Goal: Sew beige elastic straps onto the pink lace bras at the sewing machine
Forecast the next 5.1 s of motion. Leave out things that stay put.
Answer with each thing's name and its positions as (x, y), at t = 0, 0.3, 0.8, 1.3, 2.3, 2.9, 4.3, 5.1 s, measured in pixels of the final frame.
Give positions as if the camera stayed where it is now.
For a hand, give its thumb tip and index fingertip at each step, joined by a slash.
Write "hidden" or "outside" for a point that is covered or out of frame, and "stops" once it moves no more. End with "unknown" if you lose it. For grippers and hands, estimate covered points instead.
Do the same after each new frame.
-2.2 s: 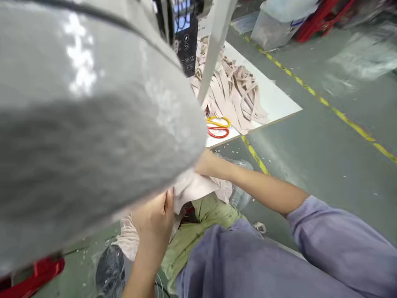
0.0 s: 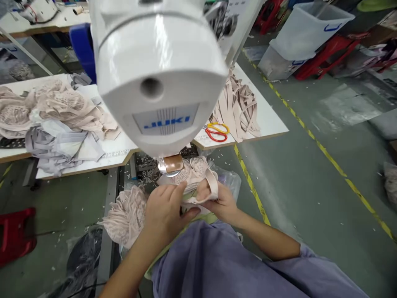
pink lace bra: (197, 184) (190, 196) (198, 198) (207, 189) (211, 206) (212, 211) (202, 208) (199, 191)
beige elastic strap: hidden hidden hidden hidden hidden (252, 64) (209, 167) (192, 158)
left hand: (191, 203)/(183, 187) (177, 201)/(179, 207) (184, 237)/(189, 249) (133, 175)/(123, 176) (193, 187)/(186, 197) (196, 189)/(190, 201) (193, 195)/(185, 209) (181, 187)/(186, 177)
right hand: (197, 203)/(197, 201) (198, 224)/(199, 228) (203, 194)/(198, 182) (228, 199)/(219, 198) (255, 86)/(248, 101) (248, 43)/(242, 59) (206, 171)/(202, 173) (191, 151)/(184, 158)

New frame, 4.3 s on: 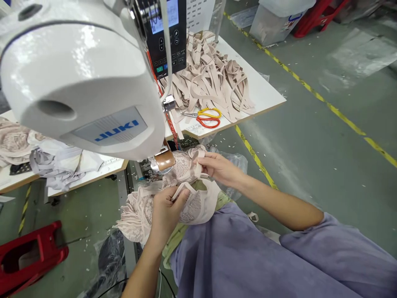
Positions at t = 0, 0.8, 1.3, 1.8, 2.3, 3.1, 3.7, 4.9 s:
pink lace bra: (197, 201) (190, 186) (180, 182) (179, 180) (182, 177) (183, 170) (183, 169) (185, 164)
beige elastic strap: (198, 159) (179, 154) (169, 161) hidden hidden hidden hidden hidden
left hand: (187, 189)/(181, 204) (174, 184)/(177, 174) (163, 174)/(168, 165) (161, 167)/(166, 160) (161, 167)/(164, 158) (159, 171)/(162, 163) (161, 170)/(162, 162) (177, 170)/(168, 153)
right hand: (195, 165)/(193, 167) (176, 148)/(172, 156) (157, 138)/(156, 139) unknown

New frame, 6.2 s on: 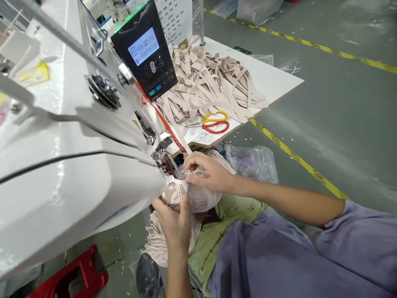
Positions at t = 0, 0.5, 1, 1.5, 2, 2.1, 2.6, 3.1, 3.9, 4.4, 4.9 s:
pink lace bra: (194, 195) (196, 193) (213, 233) (202, 247) (194, 223) (194, 224) (200, 205) (196, 211) (196, 205) (193, 208) (193, 211)
beige elastic strap: (180, 183) (182, 178) (187, 189) (113, 262) (158, 254) (176, 252) (199, 220) (207, 225) (179, 227) (180, 226) (189, 229)
left hand: (183, 194)/(160, 187) (184, 194)/(158, 187) (187, 210)/(202, 214) (66, 275)/(66, 285) (124, 246)/(133, 246) (155, 236)/(162, 237) (202, 224)/(200, 228) (202, 219)/(210, 208) (195, 228)/(196, 224) (193, 223)/(191, 210) (205, 230)/(207, 231)
right hand: (186, 178)/(187, 171) (195, 185)/(190, 170) (219, 228)/(223, 233) (237, 222)/(243, 223) (220, 202)/(226, 198) (210, 221)/(214, 215) (205, 216)/(209, 218) (204, 213)/(204, 212) (213, 203)/(214, 203) (200, 221)/(195, 221) (212, 222)/(211, 227)

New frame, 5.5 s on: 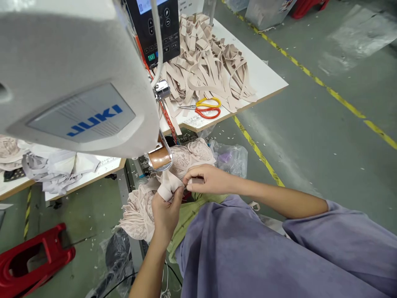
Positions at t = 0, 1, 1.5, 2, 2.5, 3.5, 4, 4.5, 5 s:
pink lace bra: (175, 175) (180, 182) (170, 184) (158, 165) (157, 167) (165, 164) (184, 161) (177, 157) (178, 158)
beige elastic strap: (166, 189) (168, 180) (163, 184) (136, 180) (135, 173) (135, 175) (137, 178) (139, 181) (137, 176)
left hand: (182, 187)/(182, 190) (185, 179)/(182, 181) (166, 186)/(166, 176) (170, 192)/(152, 167) (162, 178)/(160, 158) (159, 178)/(161, 159) (164, 172)/(156, 153) (166, 171)/(155, 151) (167, 170)/(157, 151)
right hand: (188, 186)/(186, 188) (189, 179)/(187, 180) (186, 177)/(183, 179) unknown

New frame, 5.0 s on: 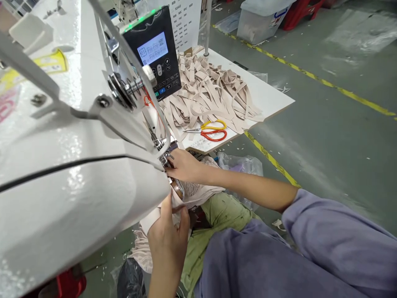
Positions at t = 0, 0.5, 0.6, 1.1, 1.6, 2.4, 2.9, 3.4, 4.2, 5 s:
pink lace bra: (191, 195) (193, 193) (191, 194) (187, 197) (196, 212) (202, 227) (193, 217) (188, 224) (190, 227) (180, 229)
beige elastic strap: (151, 219) (153, 216) (148, 220) (150, 218) (190, 233) hidden hidden hidden hidden hidden
red and yellow scissors: (209, 131) (209, 131) (209, 131) (209, 131) (209, 131) (209, 131) (209, 131) (209, 133) (218, 226) (206, 233)
left hand: (180, 209)/(169, 188) (183, 209)/(169, 187) (180, 209)/(168, 189) (179, 210)/(166, 191) (225, 240)/(197, 214) (191, 227)/(193, 233) (184, 218)/(192, 229) (176, 226)/(180, 233) (183, 223)/(187, 231) (175, 226)/(180, 234)
right hand: (162, 168)/(155, 160) (166, 166)/(155, 158) (164, 167)/(155, 159) (164, 169)/(158, 157) (203, 207)/(203, 209) (197, 218)/(191, 213) (194, 223)/(189, 221) (207, 135)/(203, 129) (222, 233)/(213, 218) (213, 238)/(203, 221)

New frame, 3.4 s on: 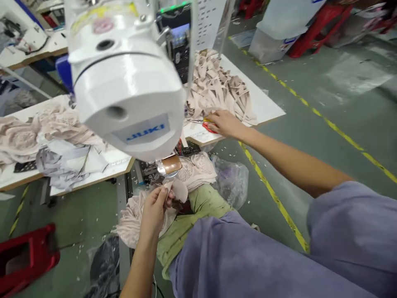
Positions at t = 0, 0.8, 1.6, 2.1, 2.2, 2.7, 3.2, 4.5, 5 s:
pink lace bra: (179, 189) (180, 192) (171, 193) (170, 191) (172, 189) (189, 177) (181, 192) hidden hidden
beige elastic strap: hidden hidden hidden hidden hidden (190, 159) (174, 160) hidden hidden
red and yellow scissors: (208, 124) (204, 194) (193, 198) (213, 160) (210, 144) (211, 121) stops
left hand: (169, 187)/(171, 196) (175, 187)/(177, 195) (168, 190)/(170, 198) (164, 188)/(165, 199) (165, 187)/(166, 198) (175, 200)/(172, 192) (209, 222)/(169, 178) (176, 185)/(167, 169) (177, 187)/(168, 168)
right hand: (207, 125)/(205, 120) (206, 200)/(200, 190) (197, 203)/(191, 192) (212, 163)/(210, 156) (212, 150)/(211, 141) (196, 162)/(202, 166) (182, 156)/(184, 167) unknown

